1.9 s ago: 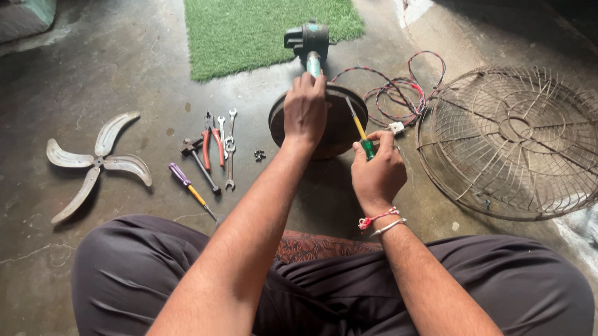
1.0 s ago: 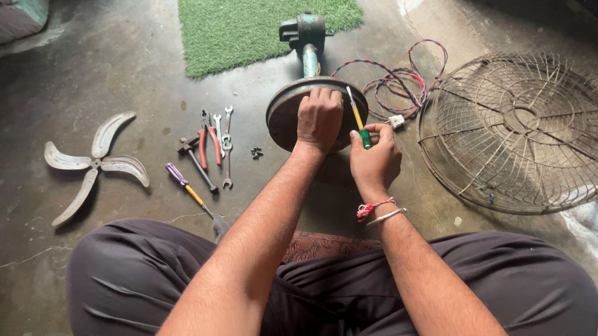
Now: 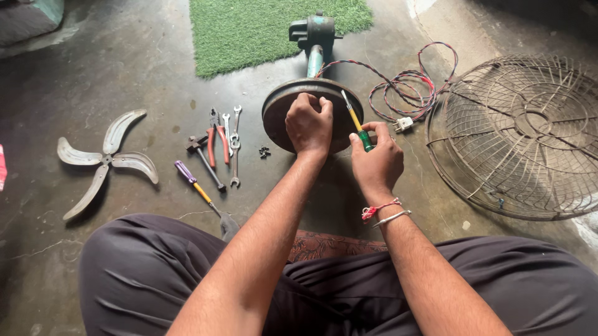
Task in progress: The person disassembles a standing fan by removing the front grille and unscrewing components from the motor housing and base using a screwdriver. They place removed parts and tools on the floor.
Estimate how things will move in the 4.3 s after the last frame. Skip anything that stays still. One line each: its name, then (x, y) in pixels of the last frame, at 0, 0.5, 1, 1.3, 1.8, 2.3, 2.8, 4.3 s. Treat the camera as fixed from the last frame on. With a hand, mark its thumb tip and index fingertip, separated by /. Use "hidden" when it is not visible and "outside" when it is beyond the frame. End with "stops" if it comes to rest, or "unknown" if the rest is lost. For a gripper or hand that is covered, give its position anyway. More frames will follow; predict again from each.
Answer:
green-handled screwdriver with yellow shaft: (357, 122) (358, 121) (353, 102) (355, 98) (369, 94) (360, 107) (359, 124) (347, 129)
left hand: (321, 96)/(314, 102) (322, 88)/(317, 94) (290, 118)/(269, 95) (289, 111)/(273, 97) (296, 105)/(283, 93) (329, 97)/(316, 61) (326, 92)/(317, 67) (327, 93)/(317, 67)
right hand: (353, 135)/(365, 130) (355, 135)/(367, 129) (346, 120)/(357, 100) (349, 117)/(359, 97) (363, 109)/(372, 104) (357, 115)/(363, 120) (361, 135)/(357, 134) (341, 139)/(350, 126)

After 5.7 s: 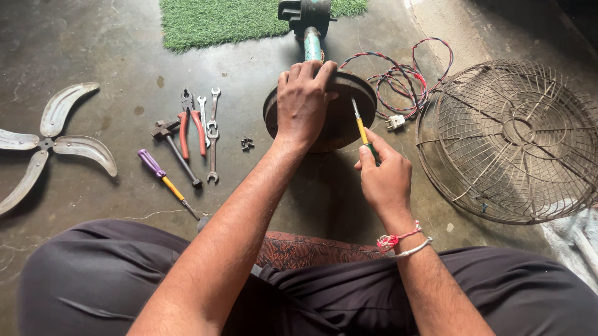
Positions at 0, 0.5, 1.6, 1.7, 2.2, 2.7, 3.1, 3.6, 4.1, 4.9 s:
green-handled screwdriver with yellow shaft: (363, 133) (362, 135) (360, 137) (361, 138) (364, 136) (367, 139) (370, 138) (370, 137) (373, 132) (367, 94)
left hand: (333, 94)/(331, 64) (333, 97)/(329, 69) (333, 100)/(332, 72) (332, 101)/(332, 73) (332, 100)/(332, 71) (330, 101)/(332, 69) (330, 102)/(331, 71) (329, 101)/(331, 71) (330, 101)/(331, 71) (343, 98)/(342, 70)
right hand: (364, 148)/(366, 127) (361, 148)/(365, 130) (370, 142)/(353, 146) (368, 145)/(358, 148) (362, 140)/(369, 145) (360, 152)/(376, 148) (365, 155)/(381, 150) (368, 153)/(378, 146) (373, 151)/(384, 143) (358, 101)/(368, 101)

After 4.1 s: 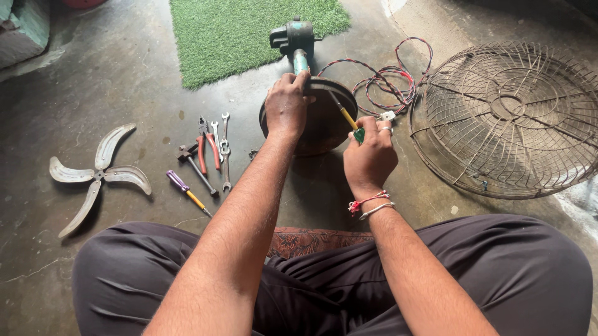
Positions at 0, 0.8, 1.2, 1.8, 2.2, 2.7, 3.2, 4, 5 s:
green-handled screwdriver with yellow shaft: (349, 119) (343, 88) (338, 88) (341, 90) (340, 89) (343, 90) (341, 87) (342, 89) (335, 94)
left hand: (312, 100)/(307, 74) (323, 95)/(316, 72) (325, 93)/(317, 72) stops
right hand: (351, 135)/(359, 126) (336, 95)/(346, 94) (340, 95)/(347, 93) (338, 93)/(348, 95) (340, 94)/(346, 93) (340, 92)/(348, 95) (338, 93)/(347, 94) (340, 94)/(346, 94) (338, 101)/(345, 92)

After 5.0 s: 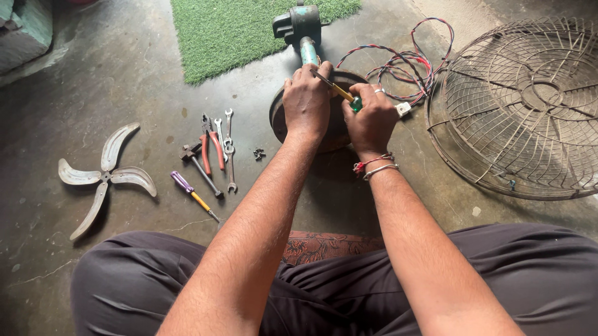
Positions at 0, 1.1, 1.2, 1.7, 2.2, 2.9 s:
green-handled screwdriver with yellow shaft: (342, 93) (273, 170) (266, 175) (254, 174) (286, 172) (414, 132)
fan stand with round base and motor housing: (318, 84) (300, 94) stops
left hand: (333, 90)/(325, 67) (243, 176)/(242, 165) (244, 170)/(241, 163) (245, 175)/(238, 172) (264, 179)/(256, 173) (369, 179)/(369, 157)
right hand: (346, 101)/(353, 91) (271, 178)/(277, 173) (266, 186)/(271, 183) (253, 186)/(259, 182) (289, 188)/(294, 184) (401, 151)/(408, 151)

